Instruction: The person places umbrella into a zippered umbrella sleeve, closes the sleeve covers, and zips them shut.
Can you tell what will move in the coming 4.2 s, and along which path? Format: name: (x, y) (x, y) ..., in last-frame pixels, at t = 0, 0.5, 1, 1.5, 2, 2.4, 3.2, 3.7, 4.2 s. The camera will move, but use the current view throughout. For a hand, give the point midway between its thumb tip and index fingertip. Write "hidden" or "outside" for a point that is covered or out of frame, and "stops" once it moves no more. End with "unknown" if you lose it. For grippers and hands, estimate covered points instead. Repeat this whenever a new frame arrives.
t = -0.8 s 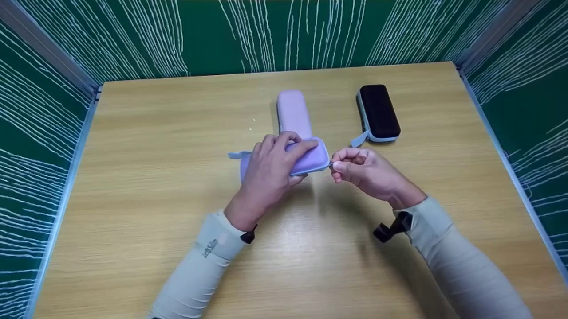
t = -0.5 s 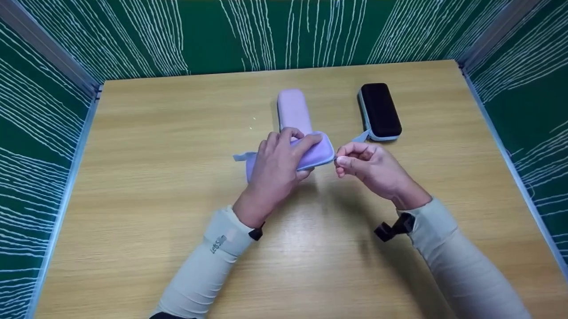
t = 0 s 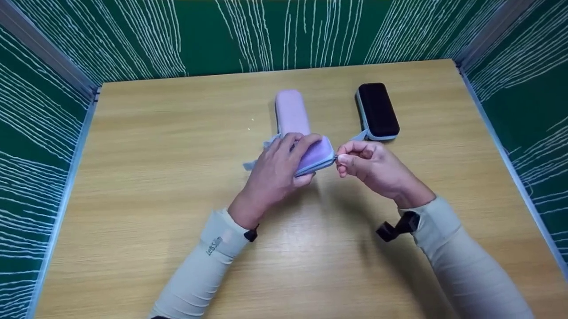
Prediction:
purple zippered case with light blue trim: (295, 159) (288, 154) (296, 166) (297, 173) (293, 179) (299, 164) (303, 157) stops
left hand: (330, 154) (322, 155) (321, 161) (323, 168) (322, 170) (301, 167) (311, 169) (315, 163) (319, 163)
right hand: (351, 157) (347, 157) (344, 159) (342, 168) (334, 173) (347, 158) (355, 147) (334, 160) (338, 160)

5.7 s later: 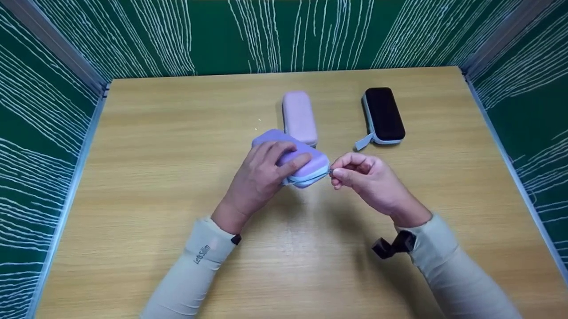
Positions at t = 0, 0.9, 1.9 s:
purple zippered case with light blue trim: (290, 158) (283, 154) (229, 118)
left hand: (315, 164) (310, 155) (248, 120)
right hand: (345, 171) (314, 177) (344, 195)

